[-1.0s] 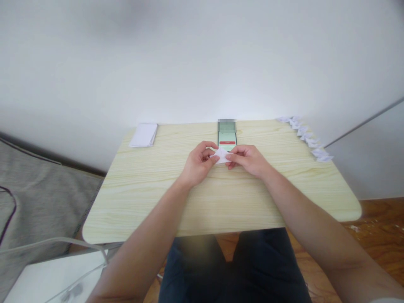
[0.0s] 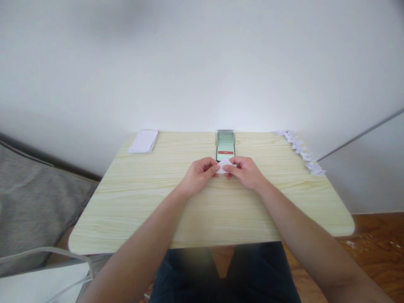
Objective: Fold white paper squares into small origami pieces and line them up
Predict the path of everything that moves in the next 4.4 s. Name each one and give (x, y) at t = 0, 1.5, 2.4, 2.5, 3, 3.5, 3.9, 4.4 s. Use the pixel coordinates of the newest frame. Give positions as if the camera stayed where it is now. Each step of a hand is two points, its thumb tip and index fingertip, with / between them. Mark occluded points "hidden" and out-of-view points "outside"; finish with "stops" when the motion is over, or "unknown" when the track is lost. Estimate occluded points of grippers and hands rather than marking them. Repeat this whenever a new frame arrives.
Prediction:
left hand: (220, 167)/(220, 171) (214, 162)/(214, 167) stops

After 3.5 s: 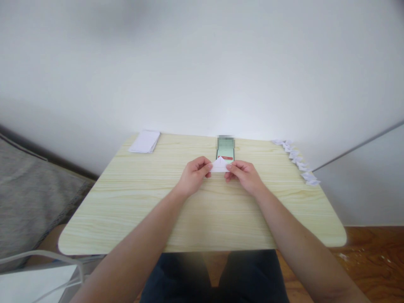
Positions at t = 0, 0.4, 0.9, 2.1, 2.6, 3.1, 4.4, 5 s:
small folded white origami paper: (220, 166) (220, 166) (221, 166) (221, 176) (223, 164) (222, 163) (221, 166) (221, 169)
left hand: (213, 165)/(210, 171) (213, 165)/(211, 171) (213, 167)/(211, 173) (217, 166)/(216, 171) (219, 171)/(217, 167) (215, 165)/(213, 163) (218, 168)/(212, 171) (219, 170)/(212, 172)
right hand: (227, 166)/(227, 172) (228, 166)/(228, 173) (228, 166)/(229, 169) (223, 176)/(225, 176) (225, 171)/(221, 161) (224, 173)/(224, 161) (225, 168)/(231, 170) (225, 170)/(229, 172)

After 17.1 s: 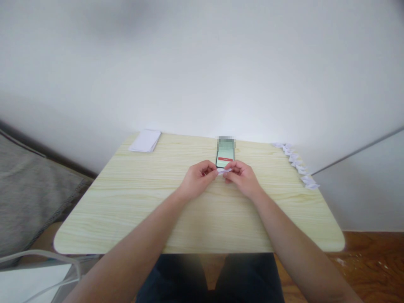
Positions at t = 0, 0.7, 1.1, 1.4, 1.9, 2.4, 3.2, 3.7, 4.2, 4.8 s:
left hand: (217, 172)/(217, 174) (221, 176)/(220, 177) (222, 178)/(222, 178) (221, 175)/(219, 173) (218, 169)/(222, 167) (220, 170)/(221, 169) stops

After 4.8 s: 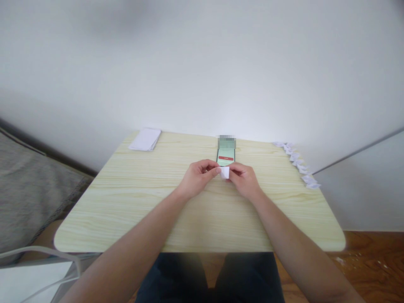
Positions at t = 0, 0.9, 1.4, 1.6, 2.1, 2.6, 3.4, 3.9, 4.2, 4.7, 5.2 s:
left hand: (221, 170)/(221, 170) (219, 168)/(217, 170) (219, 169)/(217, 170) (219, 169)/(218, 170) (218, 168)/(217, 168) (221, 170)/(218, 177) (220, 173)/(221, 172) (220, 175)/(222, 176) (220, 175)/(222, 178) (220, 176)/(221, 178) (220, 171)/(219, 174)

